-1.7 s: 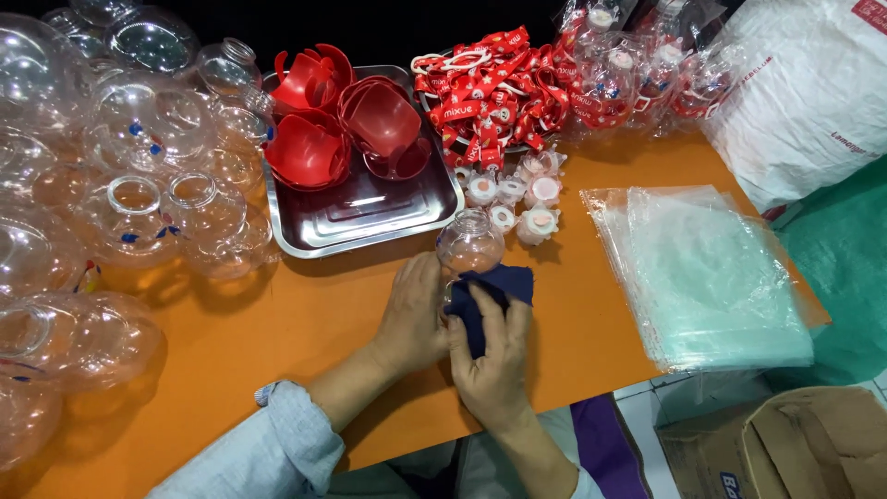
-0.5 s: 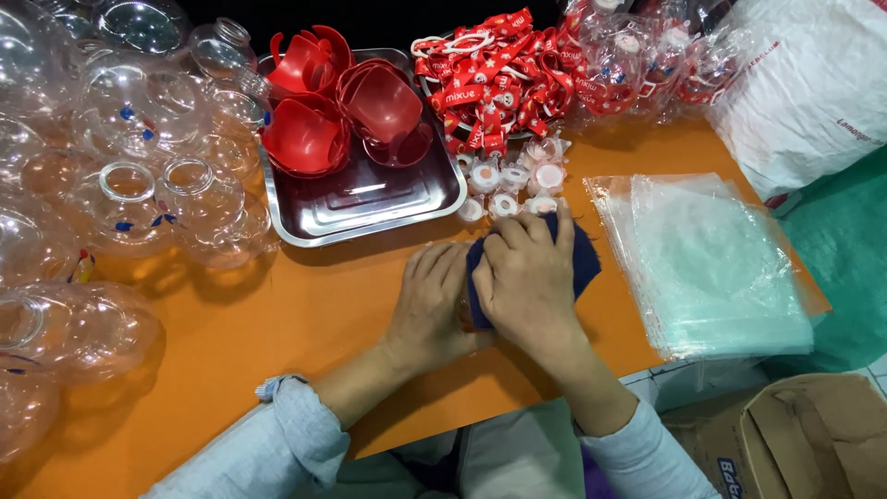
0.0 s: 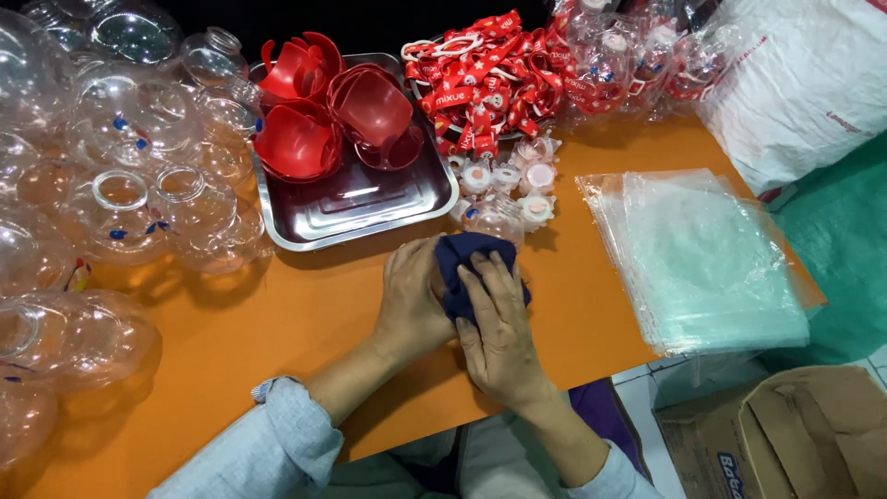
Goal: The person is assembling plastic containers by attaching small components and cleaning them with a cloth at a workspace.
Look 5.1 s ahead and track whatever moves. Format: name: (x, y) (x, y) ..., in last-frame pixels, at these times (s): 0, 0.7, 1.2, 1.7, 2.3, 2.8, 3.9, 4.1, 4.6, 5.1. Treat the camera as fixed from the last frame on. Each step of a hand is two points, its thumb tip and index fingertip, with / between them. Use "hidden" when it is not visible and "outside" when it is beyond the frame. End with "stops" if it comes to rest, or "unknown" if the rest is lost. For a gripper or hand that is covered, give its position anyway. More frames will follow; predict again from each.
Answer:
clear snowman-shaped plastic bottle: (478, 252) (493, 278) (484, 265) (468, 252) (480, 272) (478, 275) (483, 339) (481, 317) (477, 260) (504, 325)
dark blue cloth: (477, 270) (517, 316) (483, 310) (470, 296) (494, 309) (499, 318) (493, 304) (484, 306) (482, 319) (553, 332)
left hand: (468, 302)/(450, 244) (488, 352)/(476, 257) (479, 317)/(457, 243) (464, 294)/(445, 231) (481, 335)/(464, 255) (478, 343)/(468, 250) (492, 380)/(468, 324) (489, 370)/(467, 315) (480, 334)/(462, 235) (497, 394)/(491, 275)
right hand: (462, 314)/(458, 268) (509, 281)/(498, 275) (476, 287)/(511, 252) (457, 318)/(492, 263) (517, 282)/(504, 261) (500, 289)/(495, 266) (467, 267)/(496, 291) (459, 298)/(463, 271) (487, 330)/(519, 269) (534, 299)/(546, 225)

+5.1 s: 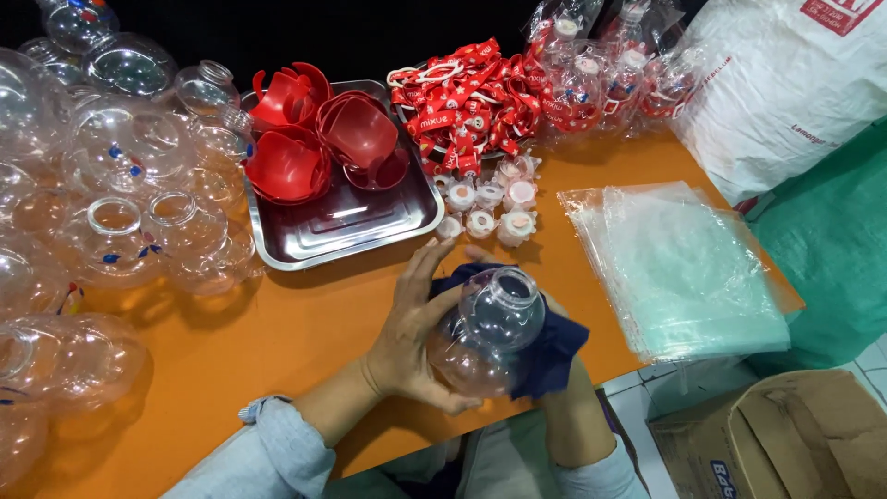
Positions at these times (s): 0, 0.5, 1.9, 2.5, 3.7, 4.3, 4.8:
clear snowman-shaped plastic bottle: (485, 335) (498, 308) (439, 310) (459, 344) (439, 304) (455, 334) (433, 295)
dark blue cloth: (534, 341) (528, 321) (471, 334) (511, 348) (468, 317) (484, 322) (462, 339)
left hand: (481, 405)/(470, 287) (482, 362)/(474, 272) (468, 338)/(446, 265) (484, 382)/(467, 300) (470, 329)/(448, 263) (472, 363)/(466, 259) (458, 312)/(440, 252)
right hand: (512, 309)/(525, 238) (484, 309)/(504, 256) (485, 306)/(471, 278) (508, 310)/(492, 277) (447, 365)/(477, 306) (495, 310)/(459, 313) (447, 391)/(465, 336)

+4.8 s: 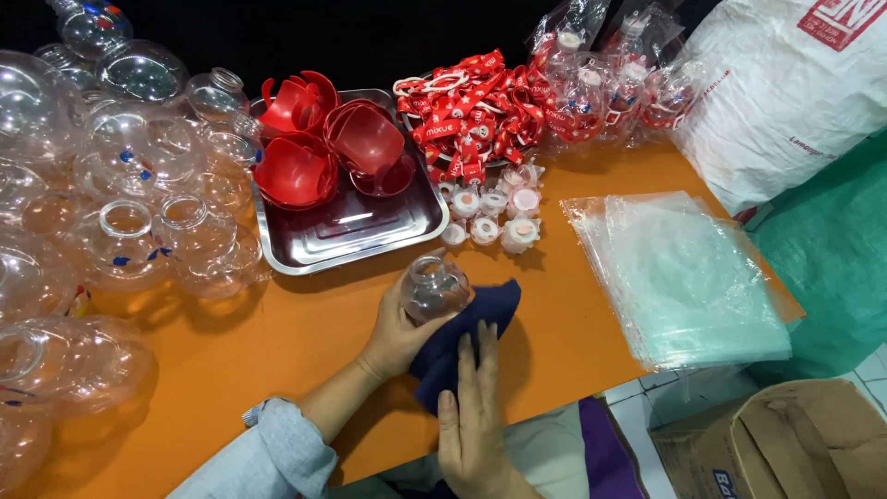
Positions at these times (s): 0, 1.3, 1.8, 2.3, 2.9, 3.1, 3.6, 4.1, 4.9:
clear snowman-shaped plastic bottle: (435, 297) (422, 298) (426, 298) (424, 286) (433, 303) (443, 326) (452, 331) (452, 343) (460, 311)
dark blue cloth: (464, 340) (461, 311) (464, 320) (465, 313) (490, 320) (494, 310) (499, 323) (511, 347) (477, 366)
left hand: (460, 314)/(442, 255) (399, 257)/(438, 266) (407, 258)/(442, 267) (429, 264)/(447, 252) (436, 304)/(453, 275) (455, 328)/(460, 287) (473, 341)/(470, 296) (460, 348)/(478, 297) (473, 330)/(449, 257)
right hand: (448, 392)/(466, 337) (461, 333)/(480, 284) (452, 337)/(451, 324) (470, 331)/(481, 284) (465, 356)/(458, 343) (495, 326)/(462, 308) (496, 340)/(490, 317) (510, 362)/(510, 329) (521, 321)/(473, 303)

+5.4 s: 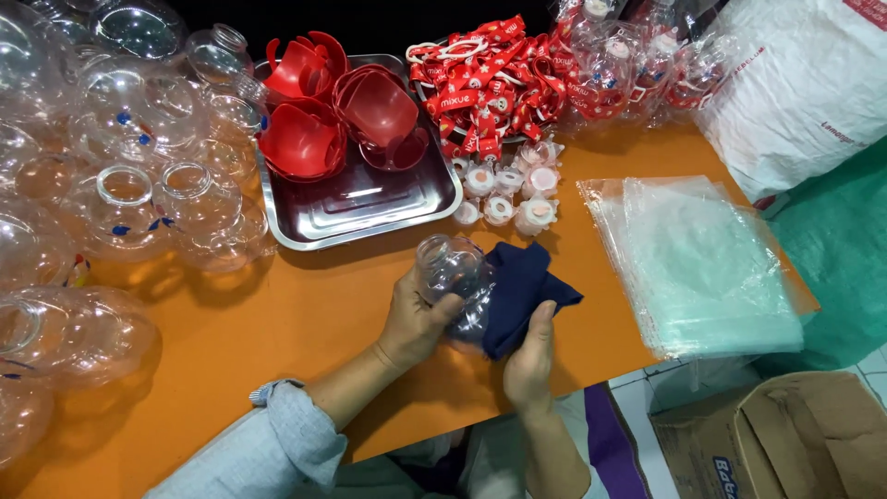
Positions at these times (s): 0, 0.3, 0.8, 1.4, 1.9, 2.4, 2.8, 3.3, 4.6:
clear snowman-shaped plastic bottle: (460, 288) (454, 282) (457, 275) (469, 299) (463, 316) (453, 303) (469, 302) (455, 269) (440, 264)
dark blue cloth: (521, 294) (493, 301) (484, 312) (506, 308) (494, 277) (482, 288) (498, 315) (455, 332) (459, 304)
left hand: (460, 295)/(466, 255) (448, 285)/(469, 256) (454, 273)/(462, 250) (453, 280)/(474, 262) (479, 306)/(480, 275) (463, 288)/(473, 276) (464, 283)/(478, 274) (428, 247)/(458, 262) (424, 259)/(461, 250)
right hand: (552, 306)/(517, 266) (497, 320)/(490, 286) (460, 330)/(479, 305) (501, 313)/(484, 290) (481, 277)/(478, 284) (439, 318)/(469, 273) (472, 329)/(476, 298) (450, 380)/(465, 308) (458, 323)/(480, 274)

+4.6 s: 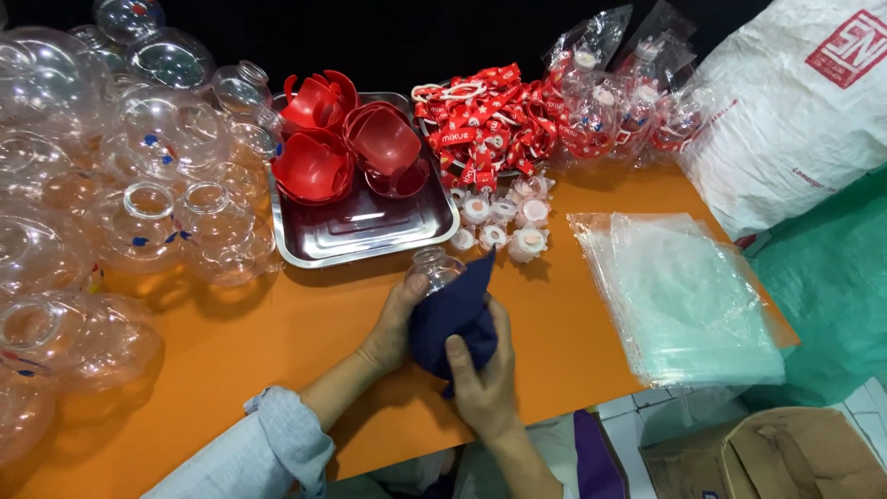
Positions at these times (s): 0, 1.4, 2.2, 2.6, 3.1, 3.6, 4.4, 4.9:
clear snowman-shaped plastic bottle: (438, 284) (454, 312) (470, 350) (517, 348) (490, 295) (433, 268) (447, 277) (444, 242)
dark blue cloth: (455, 322) (479, 326) (505, 342) (487, 358) (519, 310) (473, 255) (452, 247) (465, 262)
left hand: (423, 278)/(458, 273) (467, 324)/(460, 280) (468, 354)/(487, 320) (525, 351)/(512, 295) (496, 300)/(502, 252) (396, 243)/(431, 182) (431, 301)/(428, 240) (470, 284)/(417, 215)
right hand: (454, 338)/(475, 295) (457, 332)/(455, 299) (486, 323)/(478, 335) (486, 320)/(478, 327) (489, 305)/(480, 306) (444, 249)/(427, 246) (442, 230)/(428, 244) (449, 211)/(428, 231)

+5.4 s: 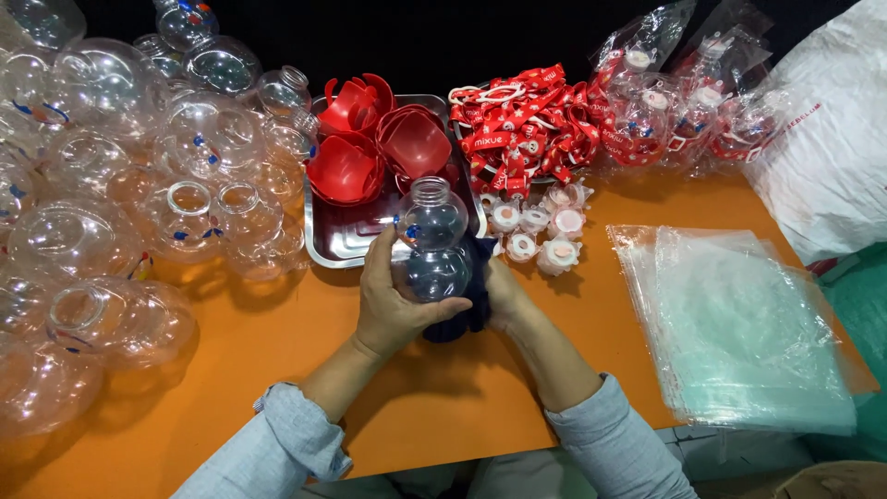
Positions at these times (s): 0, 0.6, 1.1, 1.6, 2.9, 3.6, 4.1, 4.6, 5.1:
clear snowman-shaped plastic bottle: (434, 244) (436, 249) (434, 261) (462, 285) (428, 260) (445, 270) (426, 254) (396, 227) (399, 232)
dark blue cloth: (466, 294) (478, 258) (474, 268) (518, 231) (456, 249) (475, 247) (472, 257) (434, 232) (481, 264)
left hand: (467, 310)/(407, 226) (472, 300)/(429, 234) (448, 315)/(440, 247) (446, 332)/(470, 267) (432, 307)/(430, 243) (438, 321)/(450, 252) (445, 310)/(420, 239) (411, 270)/(402, 234) (396, 262)/(395, 225)
right hand: (471, 231)/(454, 243) (494, 250)/(478, 257) (494, 231)/(477, 239) (530, 215)/(520, 226) (473, 260)/(462, 212) (483, 236)/(448, 248) (469, 249)/(441, 247) (424, 304)/(412, 257) (505, 260)/(484, 249)

